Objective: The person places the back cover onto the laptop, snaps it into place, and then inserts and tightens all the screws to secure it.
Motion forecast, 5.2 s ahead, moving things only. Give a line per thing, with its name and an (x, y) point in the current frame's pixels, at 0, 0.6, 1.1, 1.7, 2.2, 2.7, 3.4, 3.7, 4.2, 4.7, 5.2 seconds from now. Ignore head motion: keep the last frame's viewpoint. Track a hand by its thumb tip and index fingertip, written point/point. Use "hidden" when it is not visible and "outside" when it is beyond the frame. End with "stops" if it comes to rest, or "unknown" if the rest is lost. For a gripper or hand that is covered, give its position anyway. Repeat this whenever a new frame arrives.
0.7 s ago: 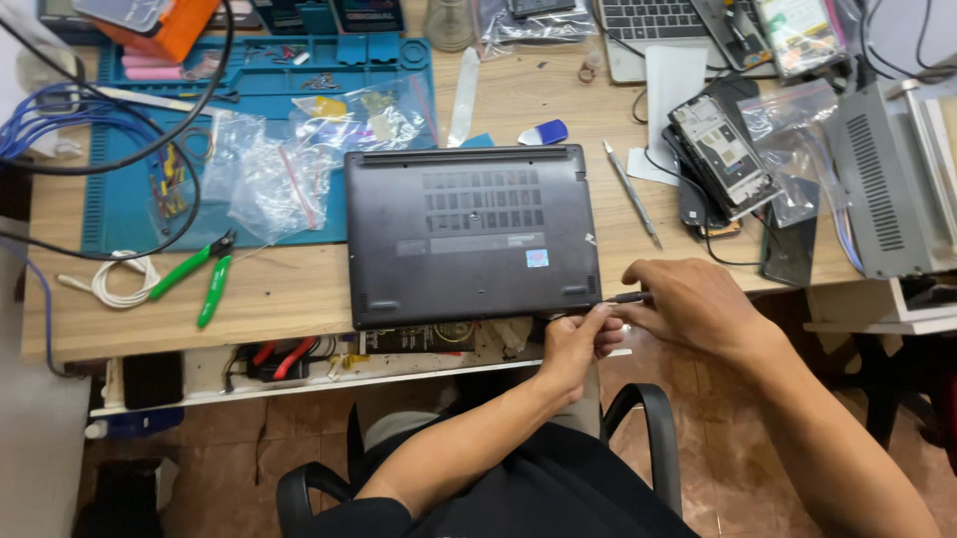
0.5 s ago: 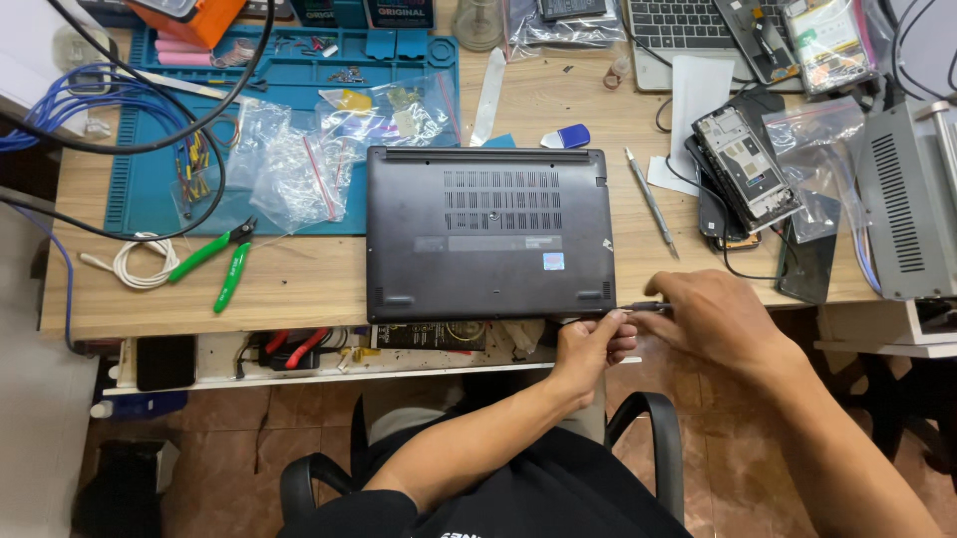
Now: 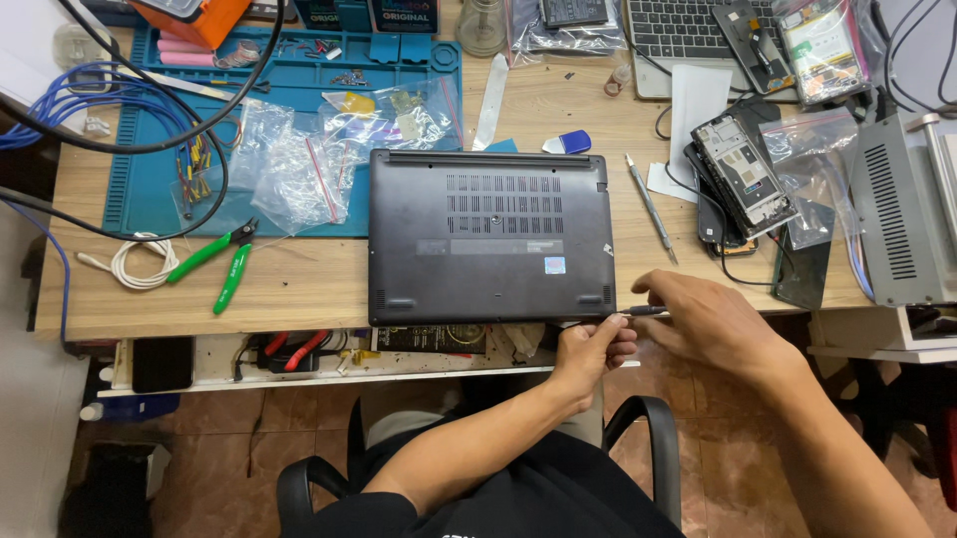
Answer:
small precision screwdriver: (648, 311) (645, 312) (648, 296) (546, 308) (534, 248) (531, 209) (487, 146) (457, 127) (448, 138) hidden hidden
left hand: (624, 326)/(630, 337) (624, 330)/(631, 344) (289, 304)/(257, 277) (473, 305)/(462, 282) (476, 262)/(465, 236) (474, 231)/(461, 202) (425, 204)/(396, 169) (404, 213)/(390, 187) stops
right hand: (638, 324)/(647, 309) (635, 318)/(677, 325) (649, 308)/(660, 302) (539, 330)/(553, 315) (539, 263)/(543, 256) (531, 221)/(534, 208) (489, 162)/(494, 147) (454, 144)/(460, 130) (448, 154)/(450, 140) (444, 161)/(441, 135) (428, 140)/(444, 134)

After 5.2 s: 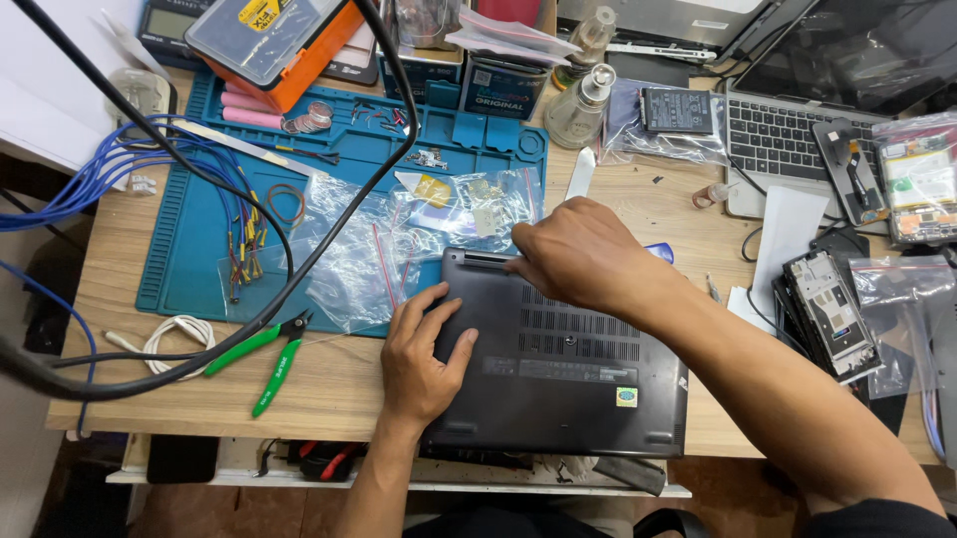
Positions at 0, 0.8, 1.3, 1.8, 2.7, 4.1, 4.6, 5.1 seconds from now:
dark gray laptop: (556, 354) (556, 354) (556, 354) (556, 354) (556, 354) (651, 375) (610, 395) (592, 383)
small precision screwdriver: hidden hidden hidden hidden (658, 228) hidden hidden (686, 287)
left hand: (475, 337)/(461, 310) (475, 343)/(462, 323) (475, 345)/(463, 321) (479, 343)/(465, 319) (474, 342)/(464, 321) (753, 314)/(651, 296) (586, 291)/(658, 256) (471, 343)/(525, 322)
right hand: (522, 269)/(539, 263) (526, 272)/(537, 269) (523, 277)/(537, 261) (502, 267)/(507, 257) (648, 233)/(641, 223) (640, 528)/(620, 495) outside (613, 477)/(573, 459)

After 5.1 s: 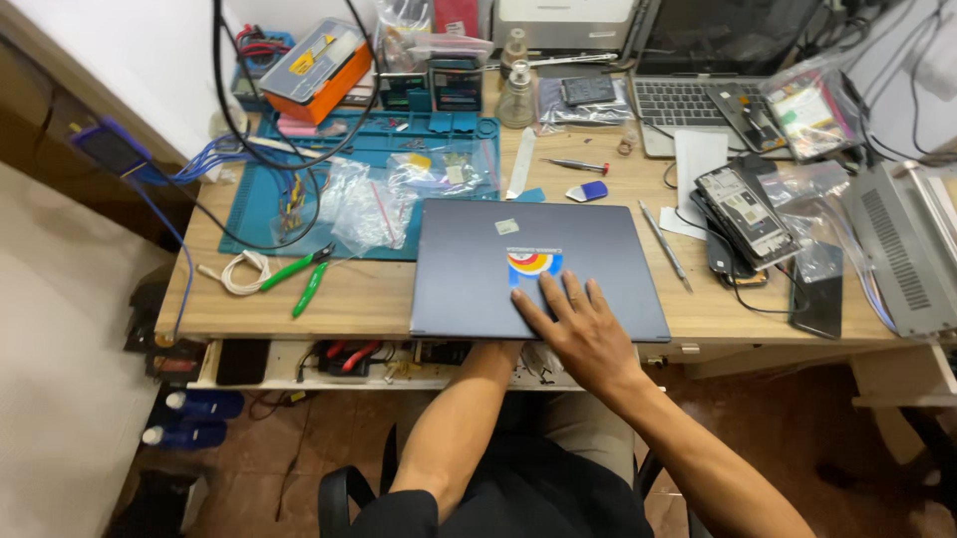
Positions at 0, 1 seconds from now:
left hand: (436, 226)/(472, 209) (422, 326)/(450, 319)
right hand: (558, 331)/(515, 300) (546, 350)/(514, 323)

